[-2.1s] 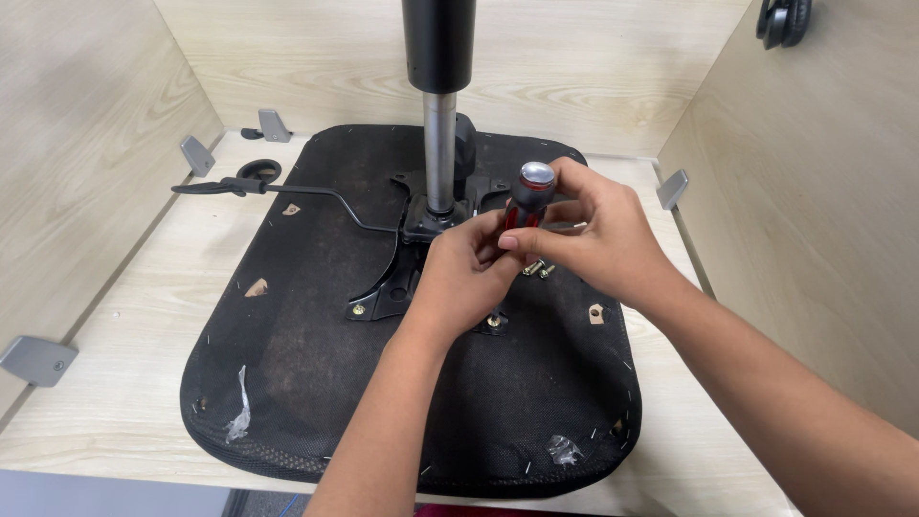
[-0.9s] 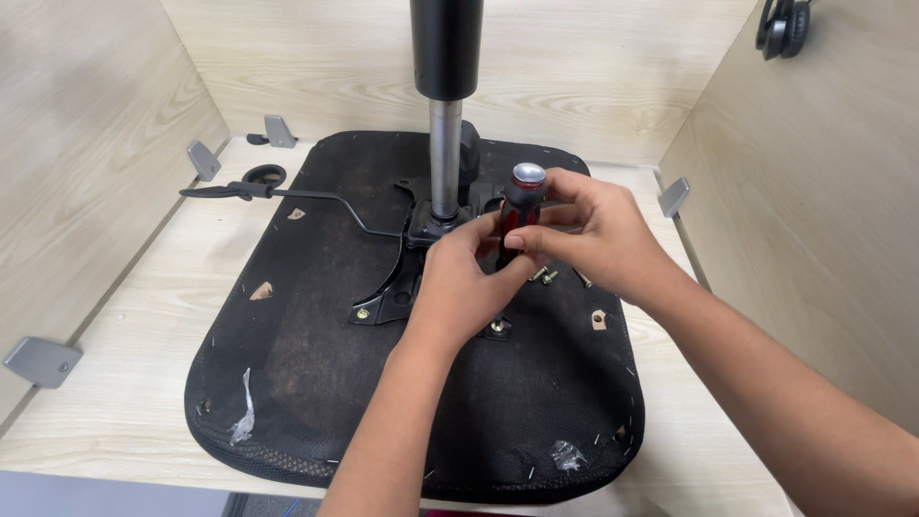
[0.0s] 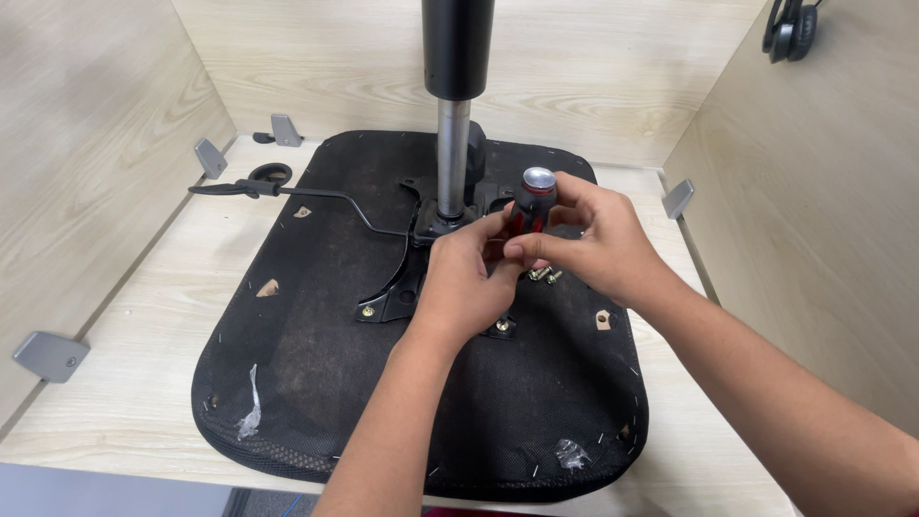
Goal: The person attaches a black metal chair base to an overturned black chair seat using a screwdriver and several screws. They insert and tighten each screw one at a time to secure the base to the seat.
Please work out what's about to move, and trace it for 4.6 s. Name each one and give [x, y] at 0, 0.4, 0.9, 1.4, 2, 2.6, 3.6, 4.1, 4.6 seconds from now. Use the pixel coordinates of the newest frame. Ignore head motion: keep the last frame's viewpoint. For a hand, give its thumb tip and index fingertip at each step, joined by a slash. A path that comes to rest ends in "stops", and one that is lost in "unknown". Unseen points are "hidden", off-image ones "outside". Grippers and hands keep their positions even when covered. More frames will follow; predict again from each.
red and black screwdriver: [527, 224] [538, 228] [532, 224] [535, 220] [527, 226] [538, 225] [527, 222] [559, 225] [568, 279]
left hand: [521, 256]/[526, 214] [537, 265]/[520, 239] [527, 247]/[522, 221] [530, 256]/[532, 227] [523, 257]/[513, 212] [523, 254]/[532, 223] [526, 261]/[518, 219] [511, 328]/[508, 328] [524, 331]/[499, 321]
right hand: [510, 250]/[516, 213] [526, 236]/[510, 197] [534, 241]/[517, 211] [524, 247]/[526, 210] [523, 246]/[506, 218] [515, 251]/[529, 221] [513, 244]/[534, 215] [560, 189]/[567, 167] [545, 241]/[541, 246]

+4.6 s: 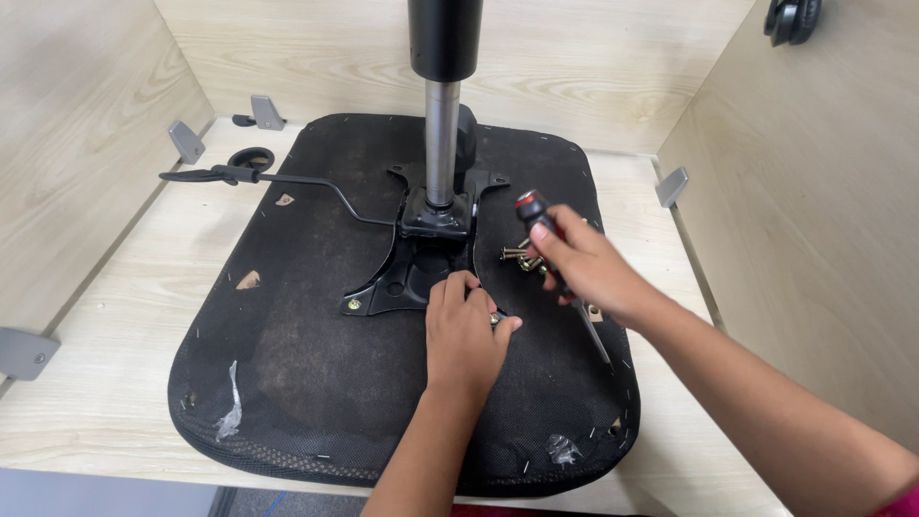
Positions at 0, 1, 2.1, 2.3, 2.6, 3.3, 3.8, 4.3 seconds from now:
red and black screwdriver: [560, 270] [550, 319] [647, 249] [656, 245] [654, 245] [628, 240] [616, 217] [612, 219]
black chair seat: [409, 303] [414, 292] [466, 265] [443, 273] stops
black metal chair base with cylinder: [437, 218] [454, 210] [517, 185] [497, 195] stops
brass screw: hidden hidden hidden hidden [551, 261] [581, 225] [576, 206] [574, 206]
left hand: [516, 323]/[489, 313] [508, 316]/[484, 289] [573, 236]/[570, 227] [568, 235]/[569, 221] [553, 268]/[551, 251] [587, 228]/[566, 186] [529, 222]/[519, 194] [510, 229]/[504, 210]
right hand: [537, 230]/[533, 236] [515, 271]/[496, 265] [628, 196]/[620, 212] [629, 227]/[613, 208] [611, 229]/[610, 219] [590, 221]/[597, 219] [583, 193]/[593, 190] [578, 196]/[589, 195]

